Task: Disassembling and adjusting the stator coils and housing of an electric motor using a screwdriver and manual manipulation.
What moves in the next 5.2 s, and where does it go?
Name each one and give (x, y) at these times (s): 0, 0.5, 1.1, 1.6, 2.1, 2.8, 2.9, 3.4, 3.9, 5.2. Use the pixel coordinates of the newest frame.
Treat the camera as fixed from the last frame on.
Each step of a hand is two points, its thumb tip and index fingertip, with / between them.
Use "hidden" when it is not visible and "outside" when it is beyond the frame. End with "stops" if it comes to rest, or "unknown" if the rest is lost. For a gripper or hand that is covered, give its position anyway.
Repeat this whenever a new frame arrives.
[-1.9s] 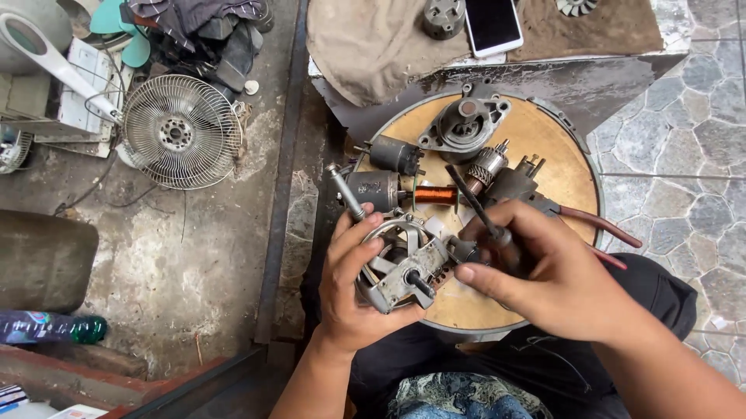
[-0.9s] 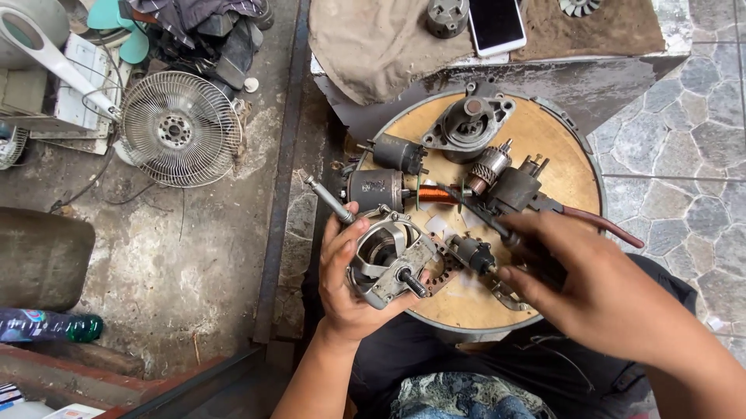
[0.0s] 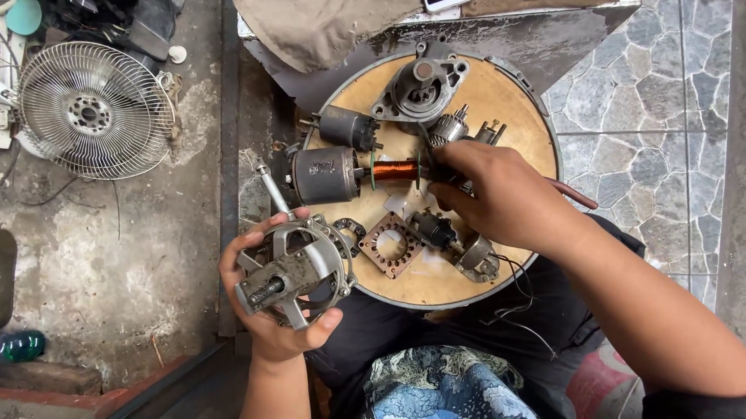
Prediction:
silver motor housing with shaft: (297, 270) (302, 276) (302, 270) (347, 256) (358, 252) (332, 255) (334, 254) (355, 253) (374, 259) (377, 258)
brown-handled screwdriver: (437, 157) hidden hidden (510, 175) (510, 200) (521, 223) (522, 224) (512, 203) (543, 219) (526, 268)
silver fan gearbox: (434, 229) (429, 226) (440, 194) (451, 190) (447, 203) (436, 240) (434, 243) (461, 184) (451, 210) (427, 254)
left hand: (327, 316)/(259, 236) (326, 318)/(266, 242) (330, 312)/(270, 236) (388, 277)/(314, 235) (397, 275)/(328, 224) (366, 290)/(307, 217) (367, 290)/(309, 217) (384, 297)/(336, 210) (400, 303)/(363, 211) (419, 298)/(382, 206)
right hand: (434, 194)/(438, 174) (421, 238)/(426, 206) (438, 209)/(429, 166) (472, 177)/(460, 175) (460, 222)/(464, 190) (445, 275)/(445, 213) (446, 275)/(443, 217) (476, 205)/(451, 181) (467, 262)/(476, 197) (453, 278)/(452, 248)

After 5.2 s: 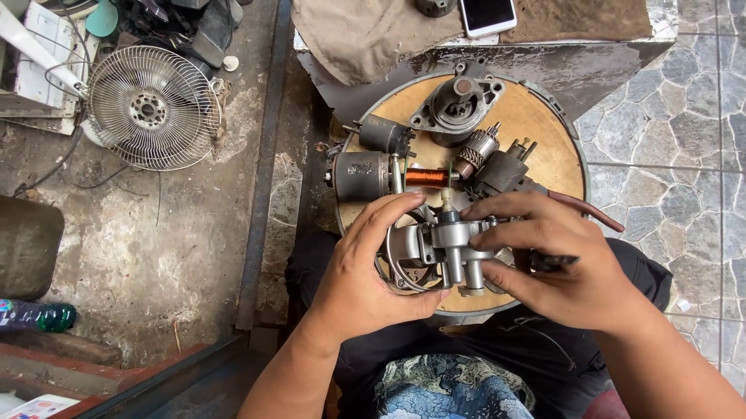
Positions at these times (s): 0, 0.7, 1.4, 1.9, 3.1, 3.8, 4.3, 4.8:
silver motor housing with shaft: (410, 248) (403, 225) (388, 224) (394, 218) (392, 264) (378, 259) (389, 255) (401, 242)
brown-handled screwdriver: (550, 261) (583, 238) (522, 268) (510, 266) (410, 198) (477, 230) stops
silver fan gearbox: (457, 247) (491, 225) (440, 235) (437, 231) (356, 266) (391, 299) (413, 295) (444, 259)
left hand: (445, 289)/(419, 201) (434, 254)/(382, 210) (410, 234)/(389, 237) (405, 242)/(405, 253) (388, 328)/(332, 251) (388, 322)/(355, 284) (407, 307)/(371, 283) (427, 288)/(392, 246)
right hand: (480, 271)/(481, 243) (490, 264)/(529, 219) (441, 268)/(464, 224) (436, 265)/(462, 222) (448, 220)/(441, 217) (435, 322)/(423, 262) (448, 303)/(438, 260) (462, 278)/(461, 223)

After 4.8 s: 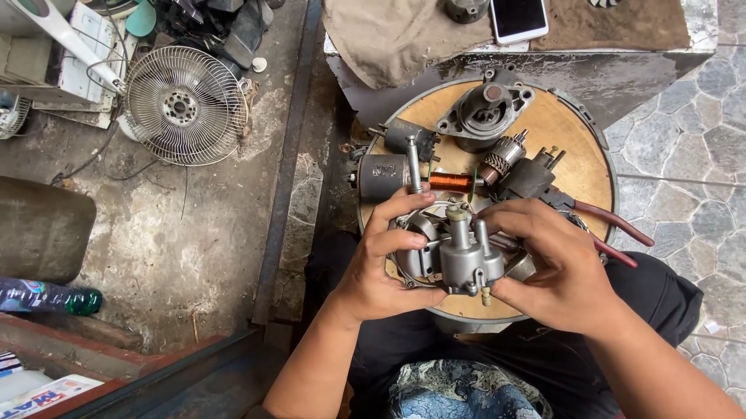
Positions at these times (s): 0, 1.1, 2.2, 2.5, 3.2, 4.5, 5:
silver motor housing with shaft: (427, 242) (424, 238) (384, 205) (356, 219) (363, 235) (453, 234) (446, 234)
silver fan gearbox: (469, 261) (445, 242) (330, 173) (297, 205) (310, 222) (414, 221) (420, 236)
left hand: (449, 289)/(419, 245) (446, 287)/(411, 233) (347, 240)/(371, 170) (347, 246)/(309, 199) (362, 274)/(342, 207) (455, 281)/(393, 211) (457, 284)/(393, 221)
right hand: (486, 280)/(487, 226) (473, 268)/(475, 212) (517, 212)/(519, 189) (492, 239)/(482, 241) (485, 229)/(481, 232) (499, 206)/(494, 197) (474, 251)/(475, 212)

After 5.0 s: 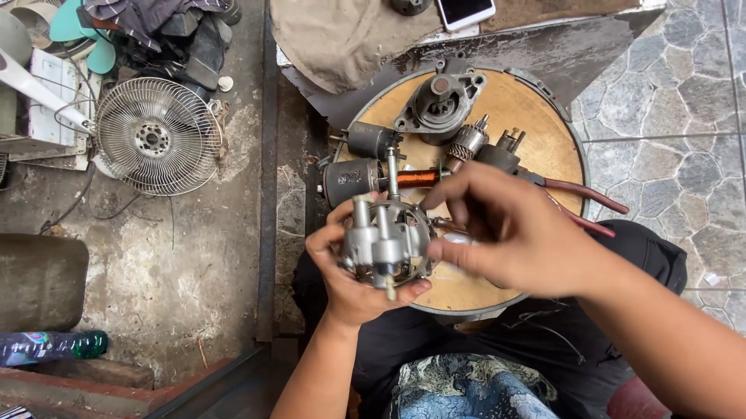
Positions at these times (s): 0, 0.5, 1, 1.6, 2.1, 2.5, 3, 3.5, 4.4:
silver motor housing with shaft: (402, 239) (387, 242) (389, 243) (387, 243) (384, 239) (383, 238) (389, 238) (390, 240) (400, 231)
silver fan gearbox: (377, 244) (393, 284) (414, 278) (409, 286) (403, 280) (389, 273) (399, 279) (403, 284) (404, 260)
left hand: (421, 288)/(347, 234) (395, 273)/(351, 268) (421, 279)/(358, 266) (416, 280)/(370, 280) (399, 267)/(377, 276) (429, 292)/(354, 267) (434, 294)/(364, 271) (427, 304)/(375, 276) (438, 289)/(371, 251)
right hand: (431, 253)/(428, 212) (428, 292)/(422, 243) (442, 285)/(440, 239) (438, 300)/(438, 246) (464, 274)/(461, 233) (460, 241)/(447, 226) (449, 263)/(422, 254) (457, 271)/(423, 254) (450, 263)/(432, 248)

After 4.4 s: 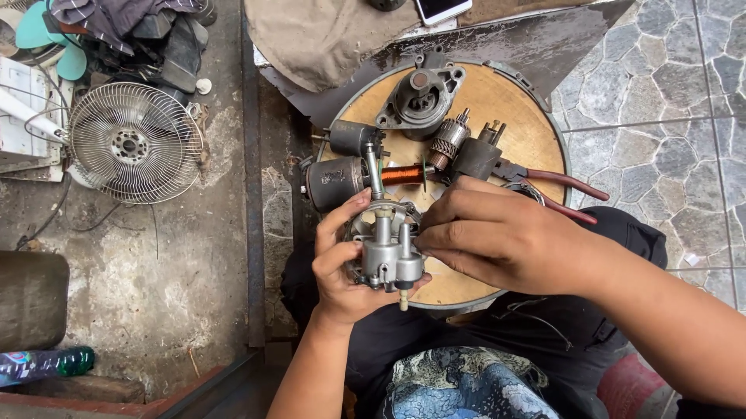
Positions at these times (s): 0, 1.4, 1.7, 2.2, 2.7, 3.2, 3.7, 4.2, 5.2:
silver motor housing with shaft: (385, 229) (399, 239) (398, 240) (396, 237) (400, 238) (398, 237) (398, 237) (396, 234) (381, 228)
silver fan gearbox: (390, 258) (413, 281) (413, 285) (411, 285) (415, 284) (413, 277) (414, 275) (405, 267) (378, 246)
left hand: (426, 285)/(356, 251) (420, 283)/(375, 272) (420, 282)/(377, 276) (417, 268)/(371, 275) (422, 270)/(375, 272) (429, 280)/(379, 268) (424, 276)/(377, 268) (435, 297)/(370, 261) (416, 284)/(345, 236)
right hand: (434, 259)/(417, 245) (455, 289)/(451, 272) (453, 283)/(441, 270) (445, 271)/(440, 254) (450, 269)/(445, 250) (453, 263)/(450, 254) (449, 263)/(441, 252) (438, 261)/(426, 250) (418, 240)/(409, 222)

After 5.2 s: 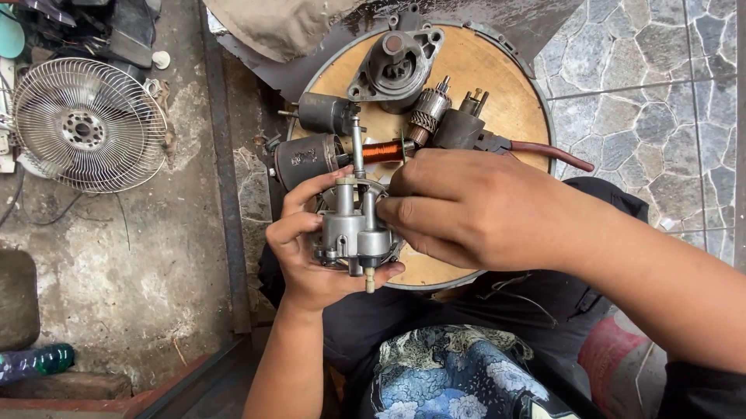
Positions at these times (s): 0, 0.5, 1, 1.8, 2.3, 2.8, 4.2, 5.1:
silver motor housing with shaft: (357, 215) (354, 218) (368, 228) (371, 231) (372, 234) (341, 246) (338, 244) (336, 252)
silver fan gearbox: (354, 235) (368, 264) (372, 263) (363, 241) (370, 258) (318, 266) stops
left hand: (398, 274)/(316, 227) (385, 260)/(325, 251) (398, 298)/(334, 245) (400, 296)/(328, 230) (402, 301)/(331, 244) (372, 305)/(285, 256) (361, 305)/(283, 251) (363, 310)/(283, 255)
right hand: (396, 229)/(386, 209) (412, 253)/(392, 234) (430, 265)/(404, 244) (416, 244)/(405, 226) (418, 263)/(406, 241) (456, 191)/(443, 199) (432, 170)/(425, 156) (413, 200)/(420, 187)

